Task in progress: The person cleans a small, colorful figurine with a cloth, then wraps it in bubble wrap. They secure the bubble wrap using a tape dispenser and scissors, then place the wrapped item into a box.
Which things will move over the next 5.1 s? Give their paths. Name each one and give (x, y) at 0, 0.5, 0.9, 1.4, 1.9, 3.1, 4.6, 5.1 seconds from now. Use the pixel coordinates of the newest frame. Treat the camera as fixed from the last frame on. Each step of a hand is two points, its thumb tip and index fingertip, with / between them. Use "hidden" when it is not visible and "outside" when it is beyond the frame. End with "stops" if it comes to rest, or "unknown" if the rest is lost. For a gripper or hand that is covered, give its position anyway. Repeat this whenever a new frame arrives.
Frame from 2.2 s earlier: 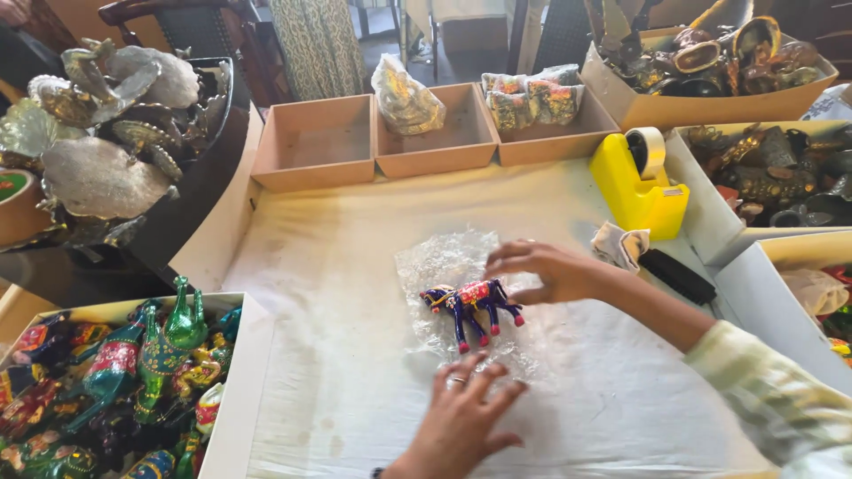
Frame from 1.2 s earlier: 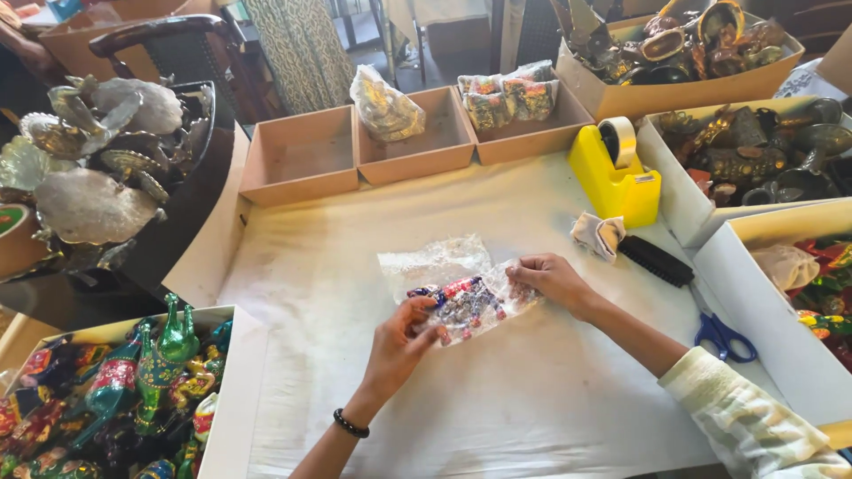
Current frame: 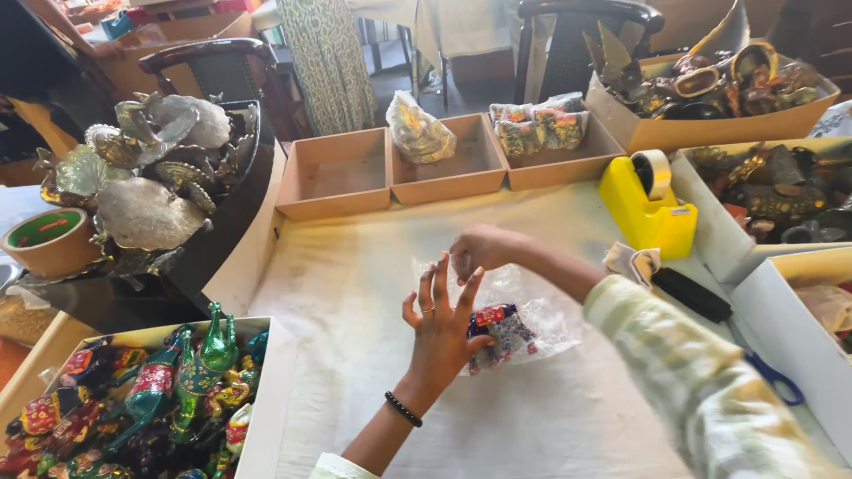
painted blue horse figurine: (495, 327) (491, 337) (490, 331) (480, 342) (476, 343) (489, 331) (496, 321) (489, 317)
bubble wrap sheet: (501, 317) (507, 333) (498, 335) (482, 338) (475, 336) (494, 327) (496, 311) (494, 307)
left hand: (493, 346)/(477, 274) (483, 344)/(473, 279) (477, 333)/(461, 288) (451, 324)/(456, 319) (464, 344)/(459, 321) (468, 322)/(461, 317) (482, 318)/(470, 314) (480, 317)/(442, 263)
right hand: (463, 282)/(462, 272) (495, 317)/(480, 313) (499, 310)/(482, 304) (501, 348)/(485, 336) (508, 350)/(483, 342) (494, 298)/(493, 297) (507, 309)/(507, 298) (495, 289)/(468, 258)

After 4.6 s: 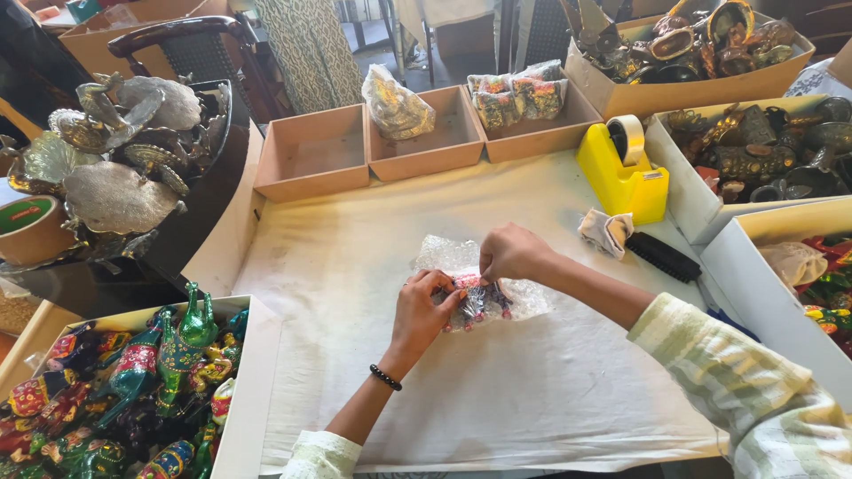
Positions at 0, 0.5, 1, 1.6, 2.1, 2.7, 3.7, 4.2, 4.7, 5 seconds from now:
painted blue horse figurine: (475, 295) (468, 292) (465, 307) (457, 308) (459, 307) (455, 306) (452, 290) stops
bubble wrap sheet: (477, 286) (474, 282) (470, 309) (463, 308) (462, 306) (455, 302) (462, 289) stops
left hand: (462, 293)/(450, 289) (461, 292)/(420, 240) (441, 290)/(454, 268) (427, 311)/(431, 300) (436, 324)/(431, 292) (439, 347)/(444, 313) (454, 340)/(445, 313) (452, 338)/(444, 310) stops
right hand: (488, 283)/(488, 273) (474, 264)/(446, 234) (467, 307)/(451, 284) (484, 311)/(457, 304) (477, 320)/(462, 311) (487, 331)/(468, 326) (641, 166)/(639, 169) (640, 166)/(650, 162) (636, 167)/(645, 159) (643, 157)/(656, 149)

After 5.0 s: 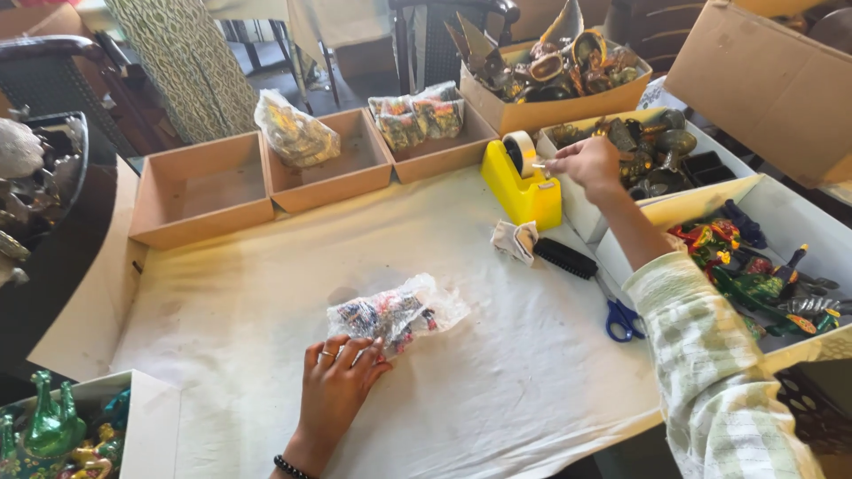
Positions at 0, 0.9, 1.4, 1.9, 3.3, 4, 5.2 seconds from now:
painted blue horse figurine: (386, 318) (388, 317) (387, 314) (387, 314) (372, 322) (364, 322) (400, 296)
bubble wrap sheet: (397, 314) (397, 313) (396, 312) (396, 312) (376, 322) (364, 322) (399, 306)
strip of clear tape: (542, 165) (551, 185) (548, 185) (547, 186) hidden hidden hidden
left hand: (389, 368)/(379, 341) (388, 366)/(379, 338) (389, 365)/(378, 338) (387, 365)/(377, 339) (377, 367)/(367, 345) (377, 369)/(368, 343) (364, 311)/(376, 291)
right hand: (547, 168)/(556, 160) (551, 189)/(574, 174) (548, 195)/(582, 168) (548, 195)/(581, 166) (390, 337)/(357, 278) (409, 328)/(388, 270) (454, 303)/(435, 290)

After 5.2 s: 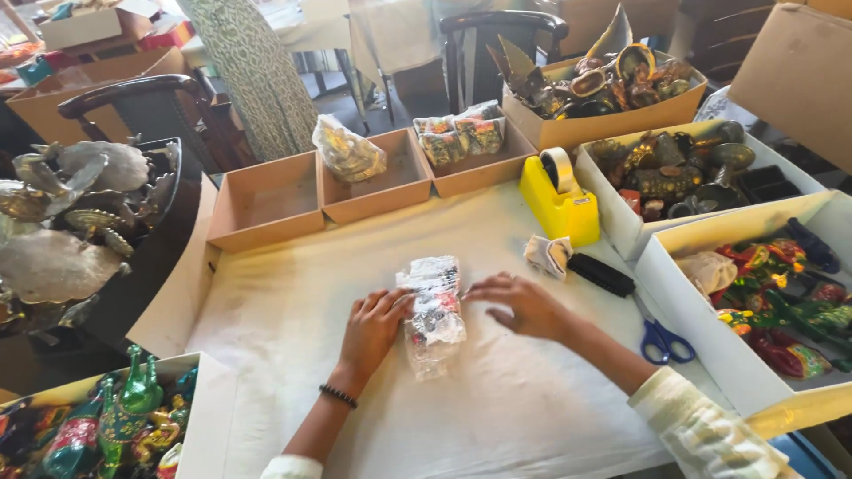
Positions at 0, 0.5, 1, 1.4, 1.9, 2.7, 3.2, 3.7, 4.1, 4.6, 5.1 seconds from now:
bubble wrap sheet: (433, 313) (433, 306) (435, 296) (435, 298) (432, 298) (435, 299) (442, 298) (444, 297) (444, 297) (444, 298) (436, 300)
strip of clear tape: hidden hidden hidden hidden hidden hidden hidden (580, 179) (590, 188) (597, 193) hidden
left hand: (400, 316)/(412, 298) (423, 368)/(439, 355) (432, 343)/(430, 336) (440, 346)/(435, 328) (447, 340)/(439, 320) (447, 327)/(410, 315) (434, 313)/(438, 307) (430, 310)/(438, 307) (430, 308)/(440, 305) stops
right hand: (484, 312)/(466, 299) (478, 347)/(455, 341) (474, 349)/(449, 345) (463, 353)/(452, 345) (452, 325)/(449, 316) (458, 317)/(457, 305) (567, 208)/(567, 203) (590, 183)/(596, 180) (596, 189)/(613, 173) (605, 197)/(620, 170) (446, 308)/(417, 269)

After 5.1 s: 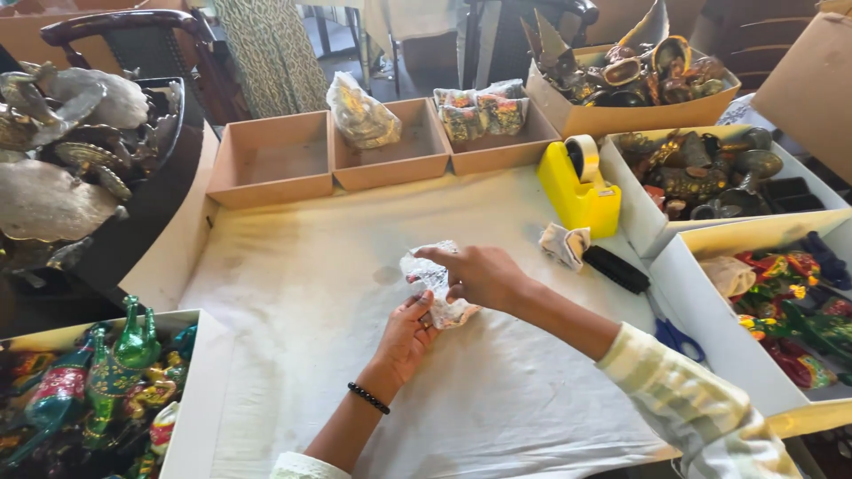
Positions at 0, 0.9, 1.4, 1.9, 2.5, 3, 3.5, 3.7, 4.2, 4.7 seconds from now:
painted blue horse figurine: (438, 286) (463, 286) (494, 285) (489, 297) (462, 301) (452, 294) (452, 295) (450, 293) (447, 299) (440, 313)
bubble wrap sheet: (438, 286) (465, 278) (494, 285) (489, 297) (462, 301) (452, 297) (452, 298) (450, 296) (447, 299) (436, 314)
left hand: (425, 291)/(436, 288) (449, 310)/(450, 282) (487, 293)/(481, 280) (481, 287)/(469, 282) (447, 283)/(438, 276) (447, 263)/(445, 260) (449, 250)/(443, 245) (446, 248)/(439, 241) (439, 227)/(431, 221) (398, 229)/(402, 221)
right hand: (448, 295)/(423, 253) (477, 268)/(476, 252) (503, 293)/(488, 259) (496, 301)/(483, 258) (463, 300)/(448, 250) (452, 294)/(439, 249) (448, 293)/(436, 255) (446, 292)/(434, 256) (447, 291)/(434, 256) (451, 298)/(443, 269)

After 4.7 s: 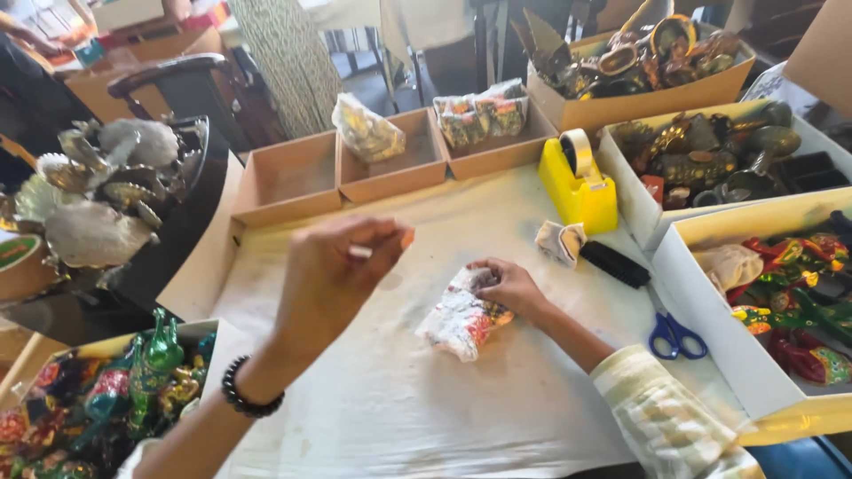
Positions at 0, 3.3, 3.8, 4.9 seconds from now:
painted blue horse figurine: (466, 311) (481, 320) (479, 318) (483, 283)
bubble wrap sheet: (462, 313) (477, 319) (475, 318) (483, 280)
right hand: (477, 297)/(467, 268) (489, 298)/(483, 278) (489, 296)/(484, 276) (488, 265)/(484, 235)

